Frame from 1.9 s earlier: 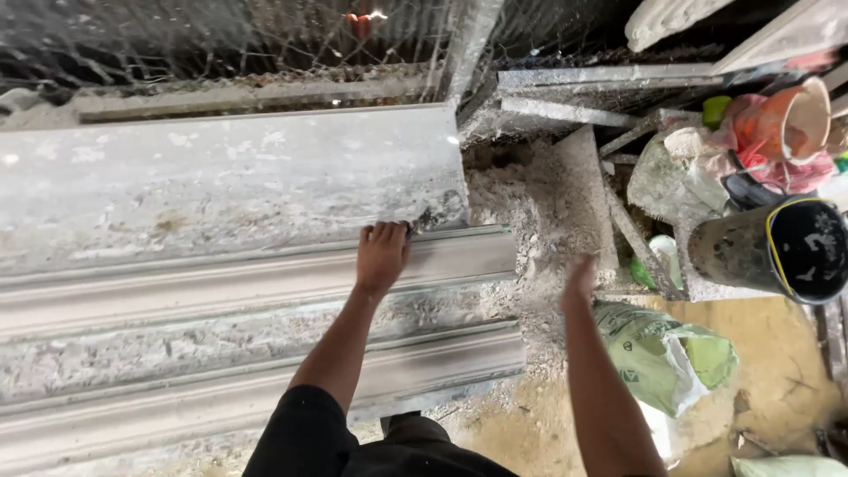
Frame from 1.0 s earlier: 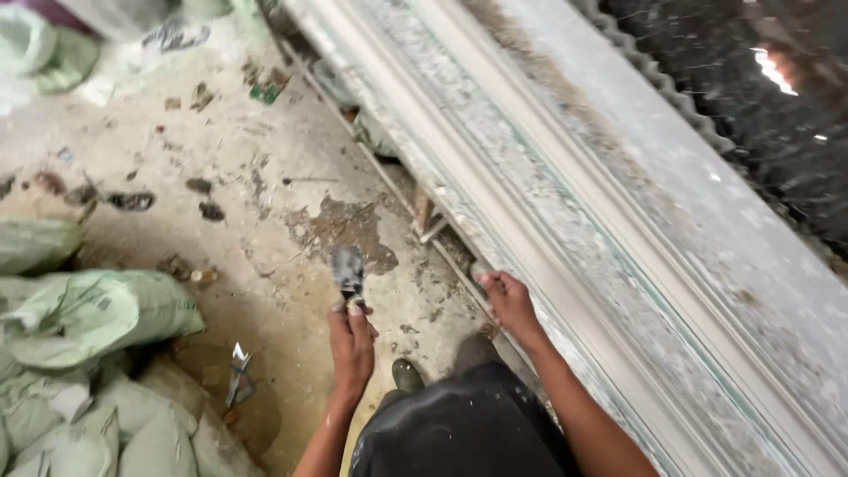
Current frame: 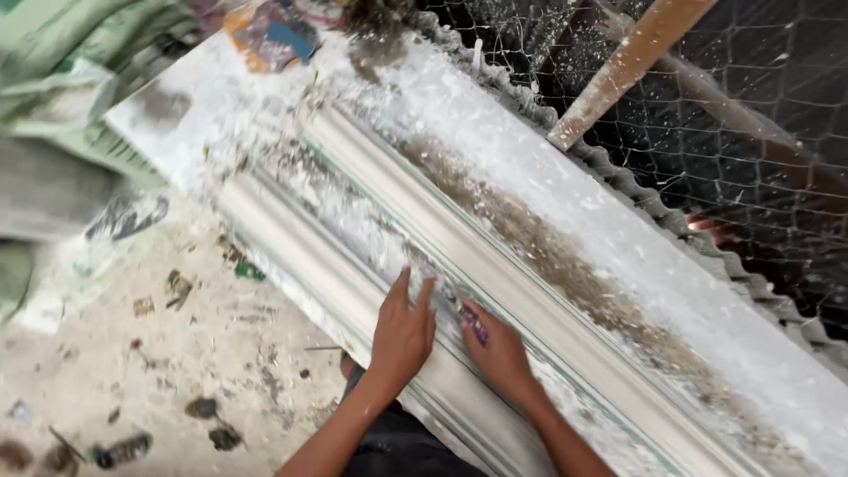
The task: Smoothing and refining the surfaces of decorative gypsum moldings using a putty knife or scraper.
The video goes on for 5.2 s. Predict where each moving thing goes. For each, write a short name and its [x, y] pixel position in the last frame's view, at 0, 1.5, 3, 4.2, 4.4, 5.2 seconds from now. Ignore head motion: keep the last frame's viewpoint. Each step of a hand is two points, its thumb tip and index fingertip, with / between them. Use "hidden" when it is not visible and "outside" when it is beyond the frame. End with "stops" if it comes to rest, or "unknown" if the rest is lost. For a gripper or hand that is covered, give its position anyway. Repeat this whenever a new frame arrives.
putty knife with purple handle: [460, 307] [385, 133] [585, 305] [728, 427] outside outside
left hand: [428, 306]/[422, 271] [376, 129]/[391, 136] [593, 317]/[589, 311] [737, 449]/[719, 424] outside outside
right hand: [462, 325]/[464, 297] [533, 370]/[565, 373] outside outside outside outside

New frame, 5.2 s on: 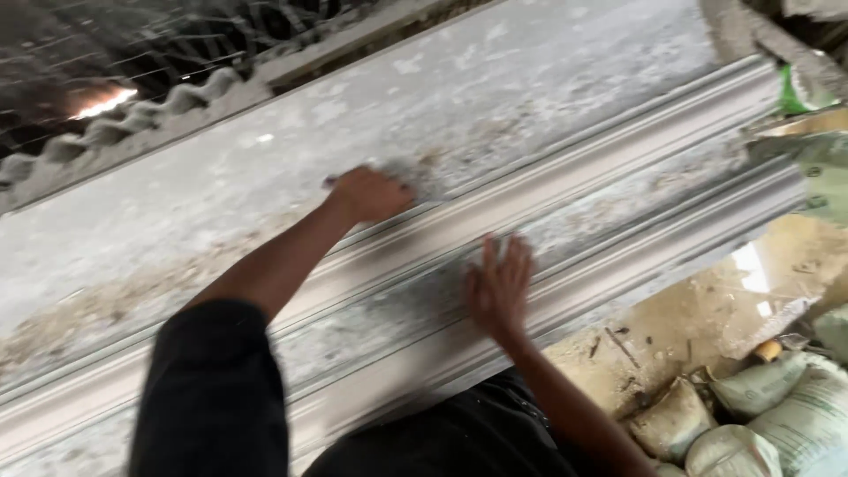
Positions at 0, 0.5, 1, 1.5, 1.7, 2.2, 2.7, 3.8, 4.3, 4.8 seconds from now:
putty knife with purple handle: [398, 196] [500, 164] [621, 103] [745, 62] [713, 70] [637, 225] [407, 476] outside outside outside
left hand: [398, 202]/[391, 200] [508, 175]/[495, 162] [637, 110]/[610, 111] [736, 66]/[726, 70] [699, 73]/[689, 76] [646, 230]/[630, 224] outside outside outside outside
right hand: [469, 268]/[491, 236] [715, 160]/[730, 134] [729, 143]/[753, 114] [736, 144]/[771, 111] [737, 144]/[775, 107] [740, 141]/[749, 112] [453, 338]/[450, 344] outside outside outside

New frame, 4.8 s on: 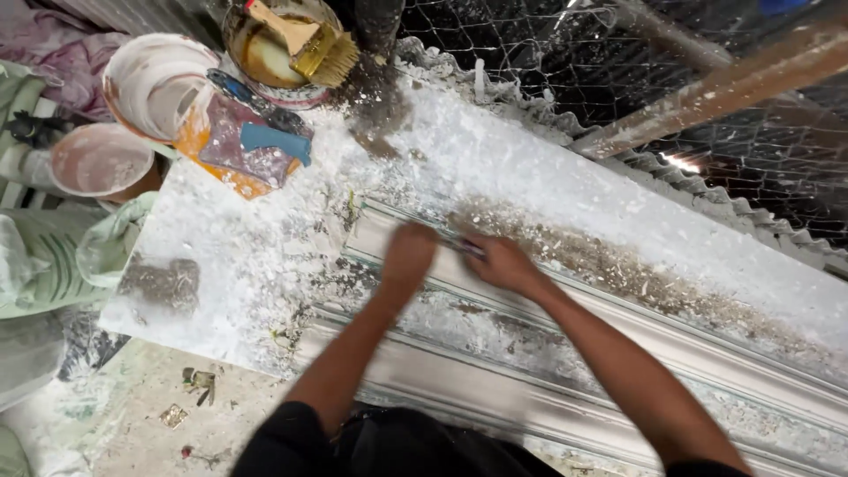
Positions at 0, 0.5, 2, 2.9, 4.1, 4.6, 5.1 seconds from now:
putty knife with purple handle: [456, 242] [409, 226] [395, 220] [502, 267] [595, 302] [593, 293] [565, 289]
left hand: [423, 237]/[424, 236] [381, 221]/[381, 217] [386, 230]/[382, 221] [486, 263]/[496, 260] [587, 306]/[581, 307] [591, 299]/[576, 297] [540, 283]/[565, 283]
right hand: [466, 258]/[458, 234] [417, 237]/[409, 225] [570, 339]/[590, 327] [588, 359]/[614, 352] [595, 360]/[618, 351] [592, 357]/[620, 353] [710, 414]/[733, 408]

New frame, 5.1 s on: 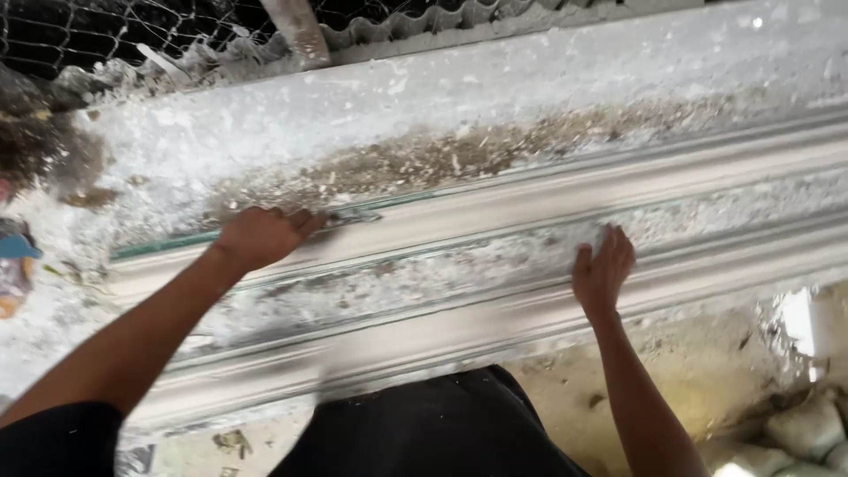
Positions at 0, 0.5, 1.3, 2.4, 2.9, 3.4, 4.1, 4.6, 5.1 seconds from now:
putty knife with purple handle: [330, 219] [423, 203] [398, 192] [524, 189] [665, 157] [588, 156] [684, 143] [665, 158] [660, 155]
left hand: [291, 230]/[326, 213] [403, 210]/[434, 196] [403, 203]/[402, 195] [515, 204]/[528, 186] [653, 164]/[640, 165] [596, 161]/[574, 156] [673, 152]/[657, 154] [648, 161]/[664, 147] [664, 167]/[649, 148]
right hand: [582, 244]/[605, 223] [606, 225]/[629, 203] [607, 223]/[635, 201] [611, 229]/[630, 204] [616, 242]/[626, 211] [772, 190]/[796, 169] [781, 192]/[806, 168] [778, 189]/[806, 165] [819, 193]/[839, 166]

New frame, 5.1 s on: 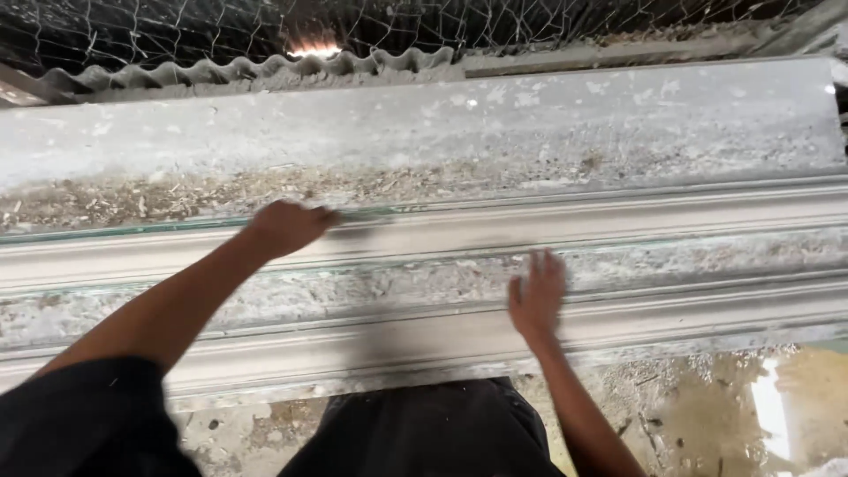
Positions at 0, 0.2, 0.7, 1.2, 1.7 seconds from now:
putty knife with purple handle: [337, 217] [304, 223] [323, 216] [344, 210] [410, 206]
left hand: [328, 230]/[335, 210] [304, 228]/[304, 212] [298, 218]/[326, 211] [334, 220]/[349, 205] [387, 212]/[403, 199]
right hand: [515, 274]/[536, 249] [573, 270]/[597, 246] [573, 263]/[592, 236] [574, 263]/[594, 236] [572, 257]/[587, 231]

